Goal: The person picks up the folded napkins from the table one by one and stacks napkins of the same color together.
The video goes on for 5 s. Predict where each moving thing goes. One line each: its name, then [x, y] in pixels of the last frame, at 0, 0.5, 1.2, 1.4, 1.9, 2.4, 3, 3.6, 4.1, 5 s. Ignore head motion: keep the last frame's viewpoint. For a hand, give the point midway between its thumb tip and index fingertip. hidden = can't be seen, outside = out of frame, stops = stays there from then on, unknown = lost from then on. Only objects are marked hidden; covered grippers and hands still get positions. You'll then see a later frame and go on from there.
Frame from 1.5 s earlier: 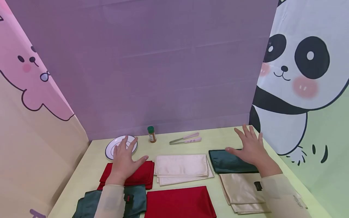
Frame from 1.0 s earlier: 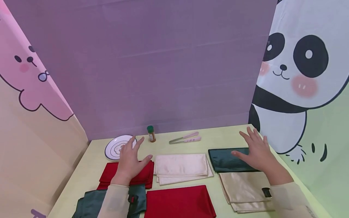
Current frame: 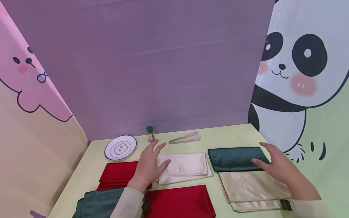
left hand: [175, 150] [190, 154] [211, 161] [216, 163] [222, 166] [224, 169] [228, 172] [228, 174] [228, 174] [226, 172]
right hand: [259, 150] [265, 153] [270, 158] [271, 159] [271, 164] [274, 168] [278, 171] [279, 174] [277, 172] [277, 170]

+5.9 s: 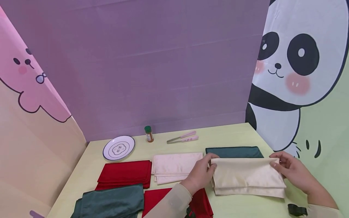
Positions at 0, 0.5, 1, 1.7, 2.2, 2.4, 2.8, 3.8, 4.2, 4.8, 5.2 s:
cream satin napkin: [248, 177] [246, 174] [241, 168] [228, 162] [217, 158] [212, 157] [204, 154] [186, 148] [183, 148] [181, 148] [179, 149]
left hand: [223, 159] [221, 157] [214, 153] [202, 150] [192, 147] [189, 146] [181, 145] [166, 141] [164, 142] stops
right hand: [273, 159] [273, 155] [269, 150] [254, 144] [242, 140] [238, 139] [230, 137] [212, 133] [210, 134] [207, 136] [206, 137]

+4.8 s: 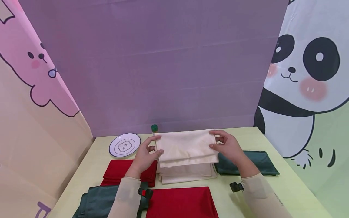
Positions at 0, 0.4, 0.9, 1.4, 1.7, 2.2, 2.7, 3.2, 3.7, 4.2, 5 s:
cream satin napkin: [187, 149] [185, 150] [185, 152] [184, 156] [185, 160] [187, 162] stops
left hand: [169, 142] [168, 143] [168, 146] [168, 149] [170, 152] [171, 155] stops
right hand: [215, 138] [213, 139] [212, 142] [210, 147] [211, 150] [212, 153] [212, 155] stops

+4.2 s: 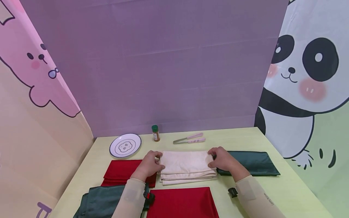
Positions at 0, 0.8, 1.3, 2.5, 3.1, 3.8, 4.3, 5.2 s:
left hand: [171, 159] [171, 157] [166, 152] [166, 174] [166, 186] [165, 192] [167, 196] [167, 192]
right hand: [213, 158] [213, 157] [215, 156] [215, 170] [211, 182] [212, 190] stops

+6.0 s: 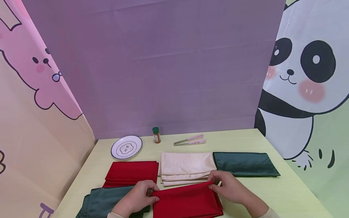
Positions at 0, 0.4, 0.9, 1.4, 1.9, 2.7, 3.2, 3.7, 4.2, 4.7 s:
red satin napkin: [187, 203] [186, 199] [185, 195] [185, 193] [185, 190] [186, 188] [186, 187] [186, 186] [183, 185] [182, 183]
left hand: [167, 193] [168, 189] [167, 184] [167, 181] [166, 173] [165, 175] [168, 175] [168, 178] [167, 177] [165, 174]
right hand: [213, 183] [214, 179] [214, 176] [214, 173] [214, 172] [216, 167] [217, 170] [213, 172] [210, 173] [210, 171]

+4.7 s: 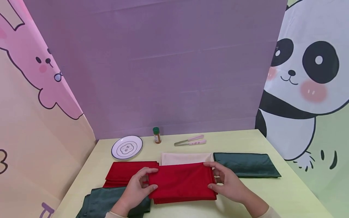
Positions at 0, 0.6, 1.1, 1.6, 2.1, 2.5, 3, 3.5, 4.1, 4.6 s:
red satin napkin: [182, 183] [178, 176] [169, 171] [162, 166] [155, 164] [150, 164] [144, 164] [140, 164] [136, 166] [134, 168]
left hand: [166, 175] [161, 167] [152, 161] [146, 158] [141, 155] [137, 154] [131, 154] [128, 154] [124, 157] [122, 158]
right hand: [210, 171] [208, 166] [200, 161] [193, 157] [186, 154] [181, 153] [174, 153] [170, 154] [165, 156] [163, 158]

